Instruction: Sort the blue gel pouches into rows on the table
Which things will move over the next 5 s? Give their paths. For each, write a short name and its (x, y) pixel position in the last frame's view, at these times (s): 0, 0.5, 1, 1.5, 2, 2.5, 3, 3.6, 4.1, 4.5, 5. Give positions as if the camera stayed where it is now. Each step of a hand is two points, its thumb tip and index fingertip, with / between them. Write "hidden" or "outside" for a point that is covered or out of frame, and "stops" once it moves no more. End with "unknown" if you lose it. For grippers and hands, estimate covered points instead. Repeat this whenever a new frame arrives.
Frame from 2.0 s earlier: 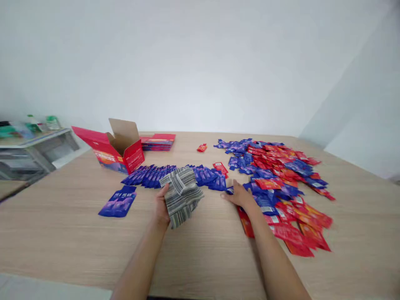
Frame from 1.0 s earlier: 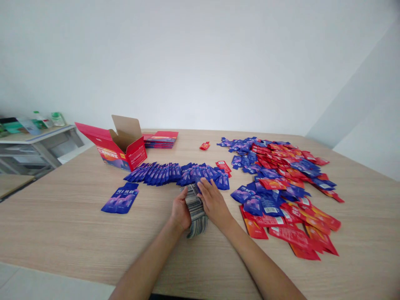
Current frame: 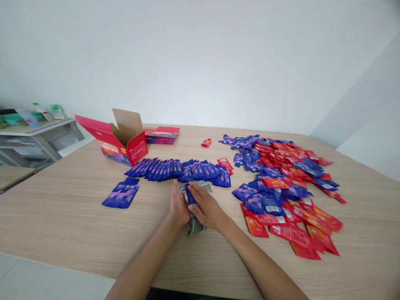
gray striped cloth: (196, 212) (188, 197) (196, 214) (191, 212) (188, 196) (195, 214) (195, 214) (201, 212) (190, 205) stops
blue gel pouch: (192, 197) (193, 210) (195, 203) (196, 203) (193, 207) (196, 197) (196, 189) (209, 179) (197, 185) (193, 184) (196, 188)
left hand: (178, 181)/(195, 181) (172, 178)/(191, 179) (186, 182)/(204, 183) (179, 178)/(200, 179) (172, 176)/(193, 177) (184, 180)/(203, 181) (189, 182)/(202, 182) (197, 188)/(211, 190) (183, 179)/(196, 179) (181, 178)/(193, 175) (181, 180)/(197, 177)
right hand: (188, 208)/(187, 187) (184, 241)/(181, 200) (186, 227)/(187, 192) (185, 227)/(187, 191) (187, 231)/(183, 197) (189, 207)/(189, 186) (195, 198)/(188, 184) (204, 187)/(202, 174) (195, 198)/(189, 187) (193, 203)/(188, 190) (189, 205)/(192, 181)

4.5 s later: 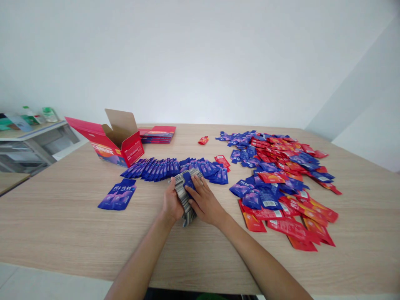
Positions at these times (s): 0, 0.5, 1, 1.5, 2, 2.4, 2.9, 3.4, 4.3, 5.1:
gray striped cloth: (186, 200) (187, 201) (186, 186) (187, 187) (184, 189) (188, 195) (198, 214) (195, 212) (185, 189) (188, 198)
blue gel pouch: (189, 182) (192, 187) (191, 199) (192, 202) (198, 200) (202, 198) (203, 195) (200, 202) (189, 202) (194, 204)
left hand: (177, 177)/(189, 173) (177, 179)/(193, 176) (171, 177)/(187, 175) (174, 177)/(191, 176) (163, 179)/(186, 173) (176, 176)/(194, 177) (189, 181)/(203, 182) (193, 183)/(198, 182) (185, 182)/(187, 183) (176, 178)/(198, 178)
right hand: (190, 201)/(184, 189) (186, 204)/(189, 180) (185, 215)/(185, 193) (186, 215)/(184, 190) (194, 206)/(181, 195) (202, 187)/(198, 176) (202, 182)/(206, 171) (200, 188)/(192, 186) (183, 228)/(182, 194) (184, 224)/(184, 185)

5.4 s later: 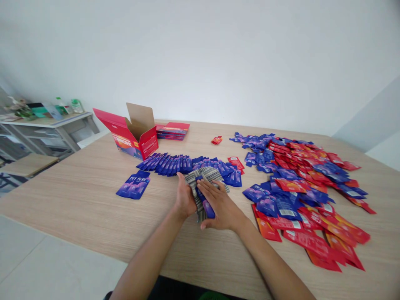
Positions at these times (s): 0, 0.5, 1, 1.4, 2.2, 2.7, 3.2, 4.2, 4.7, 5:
gray striped cloth: (201, 190) (206, 201) (209, 208) (199, 194) (207, 201) (207, 202) (210, 203) (203, 199) (208, 202) (206, 201)
blue gel pouch: (207, 203) (208, 196) (214, 192) (212, 179) (206, 181) (200, 182) (220, 180) (212, 179) (219, 176) (218, 176)
left hand: (181, 172)/(206, 171) (194, 177)/(217, 177) (193, 180)/(220, 181) (177, 175)/(207, 173) (190, 179)/(216, 179) (183, 176)/(210, 175) (191, 180)/(218, 185) (195, 175)/(206, 177) (214, 189)/(215, 187) (205, 182)/(210, 184)
right hand: (197, 231)/(196, 186) (201, 210)/(201, 180) (202, 209)/(211, 174) (202, 199)/(206, 180) (208, 197)/(210, 179) (206, 193)/(200, 182) (215, 181)/(216, 176) (214, 189)/(210, 184) (219, 184)/(215, 181) (216, 186)/(214, 183)

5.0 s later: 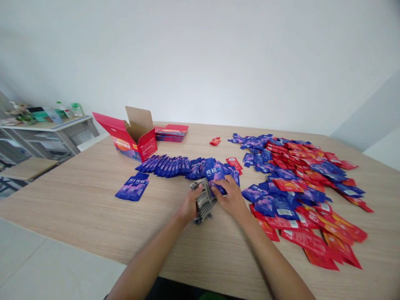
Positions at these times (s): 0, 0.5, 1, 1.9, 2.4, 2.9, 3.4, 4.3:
gray striped cloth: (204, 202) (202, 198) (205, 198) (210, 203) (213, 221) stops
blue gel pouch: (215, 178) (217, 177) (212, 184) (234, 167) (231, 167) (229, 167) (220, 171) (205, 176)
left hand: (203, 183)/(208, 185) (202, 182)/(207, 181) (199, 180)/(212, 182) (197, 178)/(215, 186) (212, 189)/(219, 200) (211, 188)/(207, 185) (203, 180)/(202, 181) (206, 182)/(202, 186)
right hand: (213, 187)/(212, 184) (215, 182)/(216, 179) (211, 187)/(211, 183) (238, 171)/(237, 170) (238, 170)/(235, 177) (238, 171)/(233, 178) (229, 175)/(222, 176) (213, 181)/(208, 181)

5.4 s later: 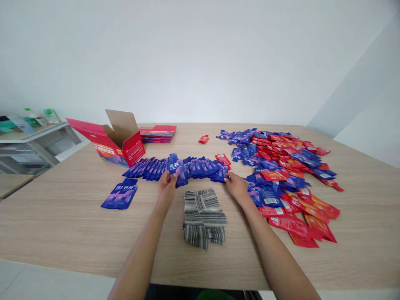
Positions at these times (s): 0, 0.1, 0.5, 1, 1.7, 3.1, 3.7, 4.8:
gray striped cloth: (204, 217) (204, 217) (204, 217) (204, 217) (205, 218) (206, 215) (202, 215) (191, 206)
blue gel pouch: (170, 172) (168, 171) (136, 192) (136, 196) (133, 199) stops
blue gel pouch: hidden hidden hidden (240, 188) (240, 187) (205, 193) (195, 186) (196, 181)
right hand: (227, 179)/(226, 175) (227, 179)/(226, 176) (227, 180)/(226, 176) (248, 174)/(248, 172) (237, 183)/(250, 178) (207, 178)/(209, 182) (192, 198)/(190, 179) (193, 197)/(187, 184)

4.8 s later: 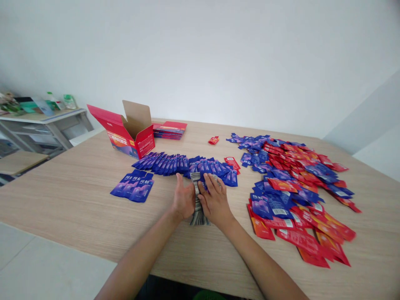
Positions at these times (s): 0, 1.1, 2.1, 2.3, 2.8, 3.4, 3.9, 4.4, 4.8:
gray striped cloth: (199, 204) (198, 203) (206, 194) (203, 189) (209, 196) (201, 186) (205, 194) (198, 185) (193, 185)
blue gel pouch: (205, 181) (206, 181) (197, 186) (192, 185) (191, 183) (195, 197) (197, 196) (196, 199) hidden
left hand: (180, 173)/(207, 177) (174, 176)/(205, 173) (171, 176)/(201, 175) (167, 176)/(194, 172) (180, 178)/(203, 178) (174, 174)/(201, 174) (180, 177)/(207, 175) (170, 173)/(199, 170) (164, 173)/(192, 167)
right hand: (200, 196)/(196, 183) (204, 191)/(198, 179) (195, 203)/(198, 181) (195, 205)/(193, 186) (195, 202)/(192, 185) (188, 214)/(191, 199) (195, 201)/(194, 182) (191, 211)/(191, 186) (195, 205)/(190, 189)

